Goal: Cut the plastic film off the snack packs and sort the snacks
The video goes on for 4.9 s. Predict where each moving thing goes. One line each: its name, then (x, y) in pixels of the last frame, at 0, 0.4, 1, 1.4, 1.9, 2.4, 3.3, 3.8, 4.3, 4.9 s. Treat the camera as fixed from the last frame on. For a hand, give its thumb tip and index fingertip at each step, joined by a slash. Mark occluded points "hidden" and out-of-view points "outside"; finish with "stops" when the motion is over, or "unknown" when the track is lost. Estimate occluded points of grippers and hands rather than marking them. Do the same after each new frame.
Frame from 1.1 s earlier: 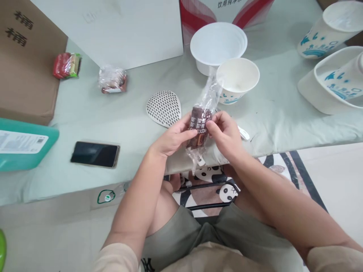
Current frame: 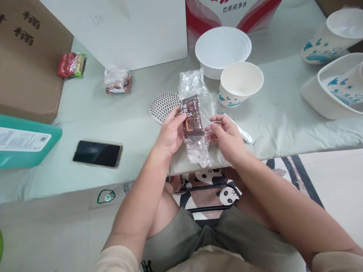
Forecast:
dark brown cocoa snack pack: (192, 117) (184, 112) (184, 120) (175, 119) (192, 132) (188, 123) (170, 108) (193, 117) (209, 125) (225, 120)
clear plastic film sheet: (197, 119) (191, 112) (192, 128) (189, 118) (201, 134) (207, 129) (189, 126) (205, 121) (208, 119) (187, 116)
left hand: (188, 113)/(186, 109) (178, 109)/(176, 103) (191, 119)/(188, 114) (176, 114)/(184, 108) (197, 136)/(200, 126) (185, 130)/(193, 121) (162, 106)/(163, 108) (188, 112)/(189, 110) (205, 121)/(197, 118) (162, 116)/(163, 121)
right hand: (207, 124)/(211, 122) (204, 136)/(204, 130) (200, 133)/(204, 133) (217, 121)/(217, 126) (207, 132)/(211, 117) (234, 108)/(230, 118) (215, 144)/(212, 151) (212, 128)/(210, 124) (203, 128)/(212, 116) (211, 124)/(215, 116)

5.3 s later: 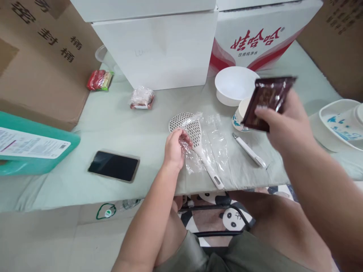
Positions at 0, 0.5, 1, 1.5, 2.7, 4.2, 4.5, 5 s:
dark brown cocoa snack pack: (268, 102) (235, 89) stops
clear plastic film sheet: (205, 144) (203, 150) (211, 164) (217, 165) (210, 179) (233, 157) stops
left hand: (184, 129)/(184, 136) (190, 129)/(190, 136) (204, 142)/(203, 151) (209, 149)/(207, 157) (214, 159)/(214, 168) (206, 164)/(210, 148) (216, 164)/(215, 133) (197, 144)/(200, 143)
right hand: (254, 109)/(262, 93) (239, 100)/(241, 89) (231, 149)/(230, 149) (240, 148)/(242, 143) (221, 165)/(214, 157) (261, 132)/(258, 141) (265, 134)/(265, 141) (282, 131)/(280, 138)

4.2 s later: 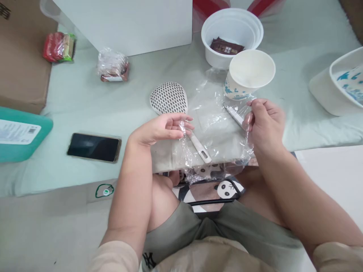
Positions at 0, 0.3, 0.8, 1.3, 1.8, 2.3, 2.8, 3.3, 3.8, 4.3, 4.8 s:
clear plastic film sheet: (217, 128) (219, 128) (220, 131) (194, 132) (196, 140) (214, 128) (200, 128) (199, 121) (203, 125) (224, 148) (219, 136)
left hand: (186, 138)/(193, 121) (196, 137)/(197, 102) (179, 119)/(183, 118) (159, 95)/(147, 101) (151, 95)/(145, 99) (178, 117)/(177, 114) (161, 94)/(162, 100) (160, 99)/(149, 93) (162, 128)/(162, 123) (173, 137)/(162, 142) (163, 109)/(158, 114)
right hand: (250, 96)/(247, 108) (255, 98)/(254, 108) (275, 92)/(273, 102) (246, 119)/(240, 132) (222, 129)/(217, 126) (250, 101)/(247, 93) (236, 111)/(232, 103) (242, 115)/(261, 87) (248, 136)/(248, 130) (288, 148)/(290, 158) (251, 135)/(251, 126)

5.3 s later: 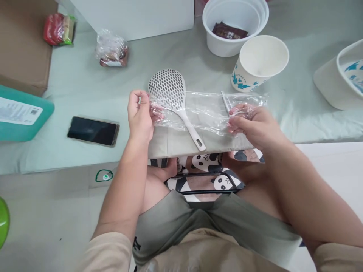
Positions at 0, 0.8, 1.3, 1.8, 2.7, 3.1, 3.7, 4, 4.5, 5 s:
clear plastic film sheet: (201, 112) (202, 110) (212, 109) (201, 114) (187, 122) (190, 152) (183, 137) (250, 134) (226, 145) (198, 131)
left hand: (147, 87)/(145, 97) (165, 100)/(151, 92) (167, 100)/(163, 103) (163, 99)/(156, 106) (153, 95)/(142, 92) (187, 116)/(178, 92) (167, 96)/(165, 93) (185, 118)/(186, 116) (220, 177)/(210, 176) (190, 115)/(204, 114)
right hand: (225, 119)/(231, 113) (239, 110)/(232, 111) (245, 108)/(251, 103) unknown

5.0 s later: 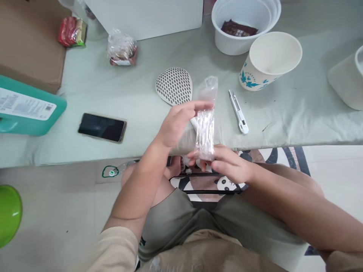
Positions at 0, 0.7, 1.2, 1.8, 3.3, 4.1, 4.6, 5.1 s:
clear plastic film sheet: (206, 127) (210, 136) (208, 134) (201, 124) (261, 62) stops
film-wrapped red and white snack pack: (123, 49) (123, 49) (123, 49) (123, 49) (123, 49) (123, 49) (130, 56) (191, 97)
left hand: (198, 111)/(211, 111) (225, 138)/(216, 146) (225, 133)/(221, 132) (216, 127)/(207, 118) (213, 83)/(209, 94) (140, 85)/(150, 87) (139, 89)/(143, 91) (162, 84)/(170, 77)
right hand: (211, 164)/(188, 161) (217, 129)/(219, 145) (210, 147)/(207, 150) (213, 130)/(209, 112) (259, 91)/(255, 107) (158, 87)/(150, 75) (132, 69)/(127, 48) unknown

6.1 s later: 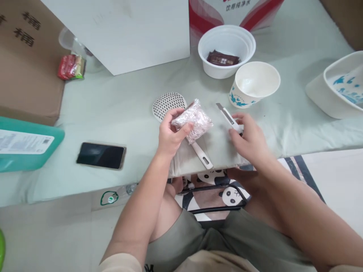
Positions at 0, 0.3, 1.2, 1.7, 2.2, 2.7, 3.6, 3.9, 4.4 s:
film-wrapped red and white snack pack: (192, 122) (188, 121) (191, 125) (173, 115) (186, 122) (192, 122) (185, 123) (194, 127) (197, 138)
white utility knife: (230, 119) (213, 127) (198, 143) (189, 144) (226, 122) (231, 128) stops
left hand: (194, 122)/(184, 111) (188, 121)/(181, 112) (187, 127)/(186, 119) (156, 112)/(161, 113) (181, 121)/(175, 117) (185, 117)/(179, 116) (178, 115)/(172, 116) (186, 118)/(180, 118) (196, 124)/(191, 121)
right hand: (230, 130)/(228, 119) (213, 135)/(210, 138) (196, 145)/(200, 156) (195, 148)/(199, 160) (217, 131)/(219, 118) (209, 140)/(208, 145) (217, 148)/(217, 146) (208, 151)/(207, 153) (211, 148)/(209, 140)

